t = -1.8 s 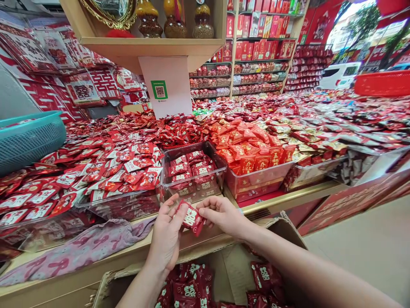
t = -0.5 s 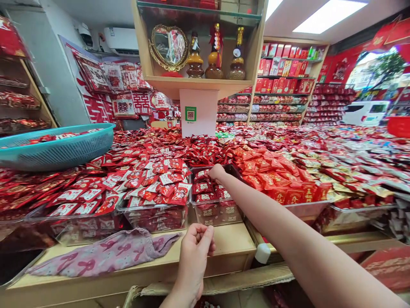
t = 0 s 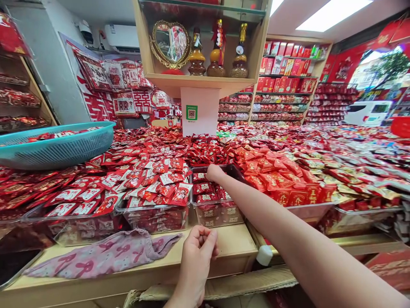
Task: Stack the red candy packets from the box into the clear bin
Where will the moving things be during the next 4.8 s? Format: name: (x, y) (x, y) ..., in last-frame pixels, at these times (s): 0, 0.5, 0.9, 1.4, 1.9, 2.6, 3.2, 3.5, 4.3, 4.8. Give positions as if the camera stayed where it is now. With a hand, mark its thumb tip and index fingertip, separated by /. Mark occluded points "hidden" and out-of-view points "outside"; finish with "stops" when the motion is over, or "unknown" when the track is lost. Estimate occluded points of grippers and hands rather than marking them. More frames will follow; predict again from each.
red candy packet with white characters: hidden hidden (211, 174) (211, 225) (218, 233) (223, 239) (227, 193) hidden hidden hidden
left hand: (217, 230)/(213, 237) (218, 230)/(214, 238) (217, 230)/(215, 236) (200, 220)/(201, 224) (209, 224)/(203, 228) (210, 226)/(207, 231) (200, 225)/(202, 232) (208, 228)/(208, 235) (210, 230)/(210, 238) (212, 229)/(210, 234)
right hand: (206, 177)/(208, 173) (206, 176)/(209, 172) (210, 169)/(211, 165) (225, 223)/(222, 213) (232, 231)/(229, 229) (230, 239)/(231, 237) (232, 189)/(235, 186) (229, 161)/(226, 163) (227, 164)/(226, 161) unknown

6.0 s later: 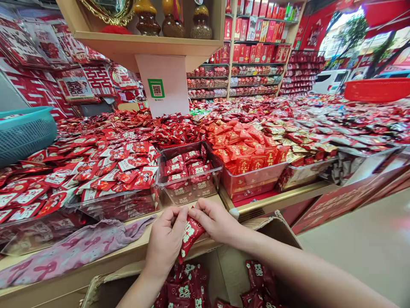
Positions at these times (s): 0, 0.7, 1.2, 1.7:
red candy packet with white characters: (190, 234) (190, 217) (187, 214) (187, 223)
left hand: (188, 210)/(190, 212) (189, 209)/(193, 204) (183, 209)/(179, 208) (180, 208)/(187, 206)
right hand: (190, 210)/(199, 219) (187, 224)/(193, 204) (189, 217)/(193, 211) (194, 211)/(196, 219)

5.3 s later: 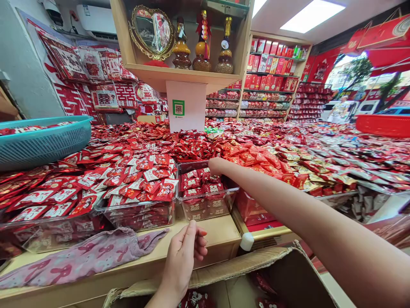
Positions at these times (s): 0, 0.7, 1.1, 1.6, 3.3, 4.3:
red candy packet with white characters: hidden hidden hidden hidden outside (215, 246)
left hand: (195, 223)/(205, 235) (196, 224)/(206, 234) (197, 222)/(206, 234) (197, 223)/(206, 234) (195, 219)/(205, 229) (213, 229)/(215, 237)
right hand: (211, 176)/(210, 170) (205, 188)/(202, 182) (204, 187)/(202, 184) (212, 180)/(207, 181) outside (216, 223)/(220, 236)

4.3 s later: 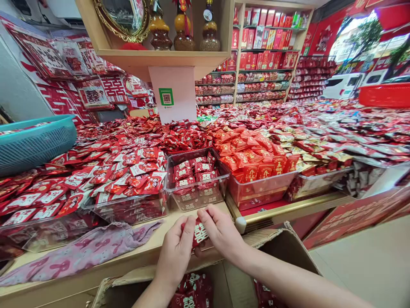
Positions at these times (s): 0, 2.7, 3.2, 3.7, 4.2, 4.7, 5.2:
red candy packet with white characters: (200, 234) hidden (184, 210) hidden hidden hidden hidden
left hand: (197, 218)/(201, 225) (184, 215)/(190, 220) (188, 214)/(184, 208) (186, 214)/(183, 207) (190, 219)/(192, 216) (192, 221)/(194, 219) (193, 224)/(196, 222)

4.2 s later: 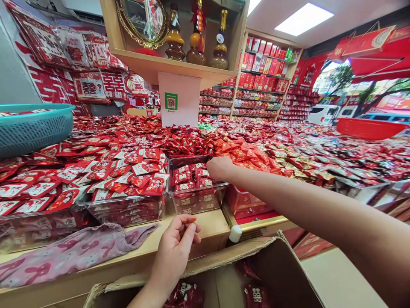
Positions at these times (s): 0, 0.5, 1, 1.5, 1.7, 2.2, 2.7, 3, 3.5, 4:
left hand: (194, 223)/(195, 220) (196, 225)/(198, 224) (197, 229)/(199, 226) (198, 227)/(200, 225) (197, 227)/(199, 226) (198, 228)/(200, 226) (198, 228)/(200, 227) (198, 228)/(199, 227) (199, 226)/(199, 223) (200, 224)/(200, 222)
right hand: (211, 170)/(209, 170) (214, 175)/(210, 172) (216, 177)/(210, 170) (212, 170)/(209, 169) (214, 170)/(210, 168) (205, 181)/(203, 172) (214, 177)/(210, 172) (211, 170)/(211, 171) unknown

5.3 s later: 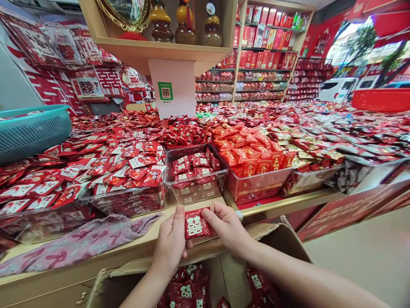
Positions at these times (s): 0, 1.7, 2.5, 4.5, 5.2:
left hand: (184, 207)/(193, 222) (182, 209)/(196, 222) (184, 210)/(196, 221) (189, 209)/(198, 217) (193, 209)/(199, 218)

